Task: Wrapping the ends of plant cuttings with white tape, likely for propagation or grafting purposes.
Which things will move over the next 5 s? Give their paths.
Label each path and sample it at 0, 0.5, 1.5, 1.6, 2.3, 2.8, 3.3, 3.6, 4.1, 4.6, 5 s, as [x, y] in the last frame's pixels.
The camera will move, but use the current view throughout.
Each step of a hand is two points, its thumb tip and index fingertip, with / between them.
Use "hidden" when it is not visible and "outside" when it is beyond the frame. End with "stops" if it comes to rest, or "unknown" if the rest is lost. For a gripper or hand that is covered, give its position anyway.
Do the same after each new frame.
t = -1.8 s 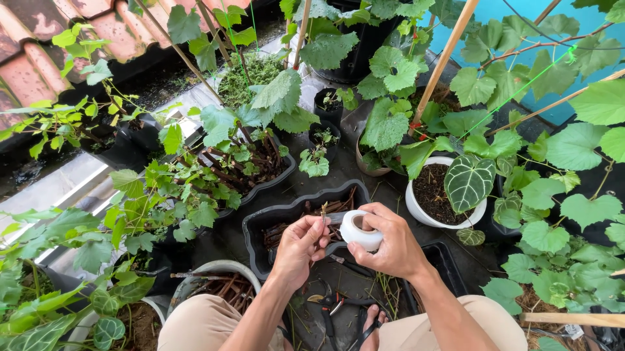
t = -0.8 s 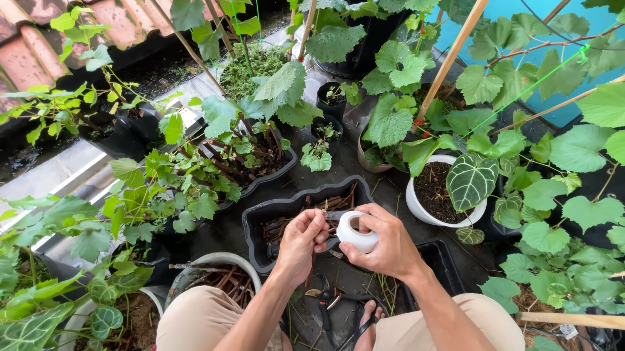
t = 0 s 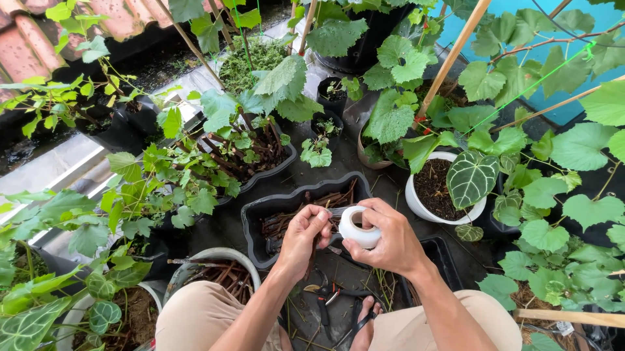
white tape roll: [360, 225] [361, 227] [361, 227] [359, 228] [340, 241] [341, 239] [343, 238] [343, 236] [343, 232] [342, 231] [343, 223]
left hand: [324, 211]/[329, 215] [324, 210]/[328, 215] [332, 214]/[337, 218] [327, 212]/[336, 215] [313, 206]/[324, 208] [316, 205]/[329, 208] [323, 209]/[325, 217] [317, 205]/[328, 210] [322, 207]/[322, 202] [318, 205]/[329, 206] [324, 209]/[325, 201]
right hand: [345, 242]/[374, 238] [344, 242]/[374, 237] [347, 241]/[374, 237] [346, 241]/[371, 239] [331, 251]/[355, 252] [333, 246]/[356, 251] [333, 247]/[356, 252] [334, 248]/[357, 248] [336, 239]/[358, 244] [334, 239]/[357, 243] [335, 233]/[354, 236]

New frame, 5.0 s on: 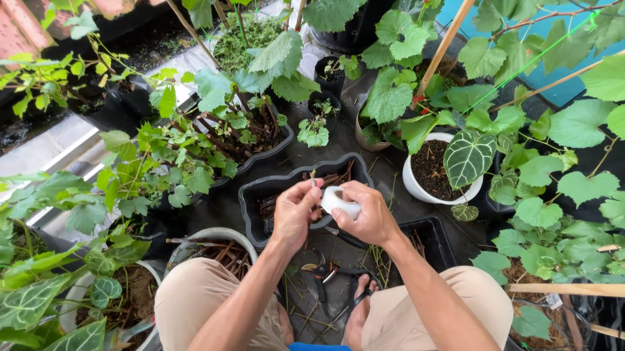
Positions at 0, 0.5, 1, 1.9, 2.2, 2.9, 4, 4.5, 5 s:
white tape roll: [340, 203] [378, 180] [330, 254] [317, 264] stops
brown cutting with taped tip: [311, 205] [281, 199] [179, 226] [189, 260] [195, 253] hidden hidden hidden hidden
bare brown cutting: hidden hidden hidden hidden hidden hidden [356, 188] [351, 196] [352, 169]
left hand: [321, 188]/[322, 180] [288, 184]/[296, 178] [152, 193]/[168, 185] [197, 252]/[197, 252] [200, 247]/[198, 242] [174, 254]/[177, 248] [293, 183]/[299, 181] [276, 175]/[280, 177] [276, 178]/[278, 180]
right hand: [331, 211]/[351, 214] [368, 186]/[387, 192] [323, 269]/[332, 251] [336, 199]/[336, 200] [332, 208]/[335, 214] [323, 212]/[335, 214] [365, 186]/[363, 183] [361, 191]/[361, 190] [373, 160]/[371, 159]

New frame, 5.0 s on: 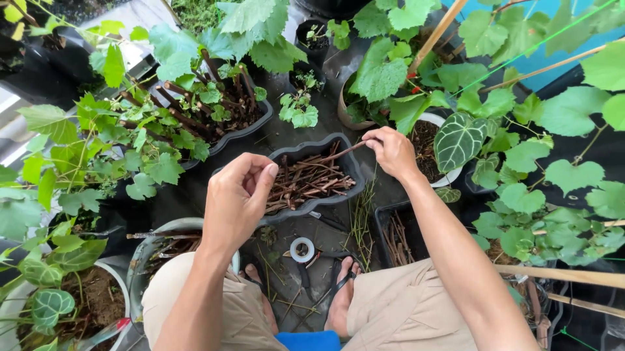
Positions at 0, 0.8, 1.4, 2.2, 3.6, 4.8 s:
bare brown cutting: [344, 151] [319, 179] [315, 172] [296, 160] [297, 176] [299, 178]
black pruning shears: [309, 269] [309, 269] [308, 272] [309, 237] [330, 197] [316, 266]
left hand: [272, 168]/[274, 171] [305, 189]/[310, 183] [311, 185]/[312, 175] [292, 173]/[294, 164] [293, 183]/[296, 176] [292, 181]/[302, 180]
right hand: [368, 142]/[364, 140] [323, 171]/[320, 173] [295, 285]/[321, 249] [312, 259]/[321, 245] [334, 215]/[338, 223] [314, 287]/[332, 251]

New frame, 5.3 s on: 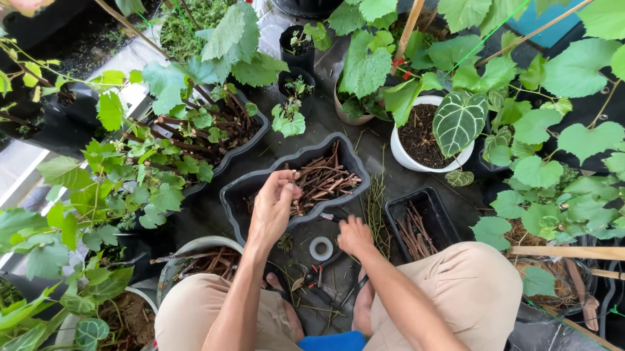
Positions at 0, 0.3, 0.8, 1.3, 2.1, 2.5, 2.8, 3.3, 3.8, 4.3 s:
bare brown cutting: [292, 179] [301, 186] [302, 182] [311, 196] [309, 202] [283, 226] [289, 204] [306, 206] [306, 225] [307, 208]
small black-handled knife: [336, 218] [332, 216] [323, 230] [364, 208] [334, 274] [373, 168] [338, 221] [340, 319] [358, 182] hidden
left hand: [285, 187]/[297, 177] [303, 189]/[309, 183] [298, 186]/[312, 179] [312, 197]/[325, 200] [316, 202]/[324, 209] [280, 230]/[297, 237] [288, 204]/[302, 207] [312, 204]/[320, 209] [308, 228]/[315, 238] [309, 207]/[325, 215]
right hand: [339, 237]/[343, 225] [347, 227]/[345, 216] [323, 227]/[338, 225] [347, 185]/[343, 181] [330, 208]/[343, 207] [358, 161]/[376, 181] [336, 183]/[340, 196] [324, 212]/[346, 216] [344, 165]/[366, 187] [325, 213]/[339, 216]

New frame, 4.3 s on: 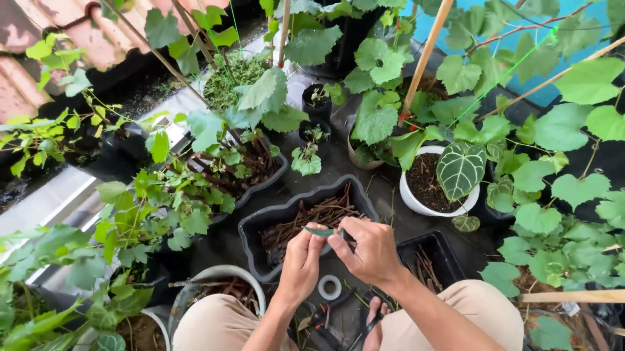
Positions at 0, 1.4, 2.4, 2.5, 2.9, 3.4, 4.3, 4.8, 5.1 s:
bare brown cutting: [317, 232] [320, 221] [317, 221] [317, 221] [320, 220] [320, 220] [327, 257] stops
small black-handled knife: [327, 232] [339, 214] [337, 221] [336, 221] [334, 222] [335, 223] [340, 229] stops
left hand: [319, 231]/[333, 240] [318, 222]/[327, 219] [315, 218]/[323, 214] [316, 218]/[322, 214] [321, 219]/[321, 215] [324, 221]/[318, 218] [330, 231]/[329, 224] stops
right hand: [333, 236]/[346, 243] [347, 219]/[333, 207] [339, 227]/[327, 213] [340, 227]/[326, 213] [337, 229]/[325, 218] stops

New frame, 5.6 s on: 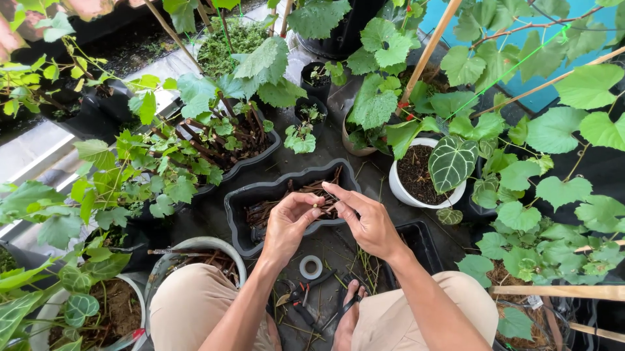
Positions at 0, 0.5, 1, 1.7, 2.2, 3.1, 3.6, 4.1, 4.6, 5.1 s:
small black-handled knife: [338, 200] [339, 197] [328, 209] stops
right hand: [336, 201]/[320, 183] [340, 201]/[329, 186] [328, 214]/[317, 203] [328, 214]/[316, 204] [333, 209]/[322, 200] [333, 212]/[319, 201] stops

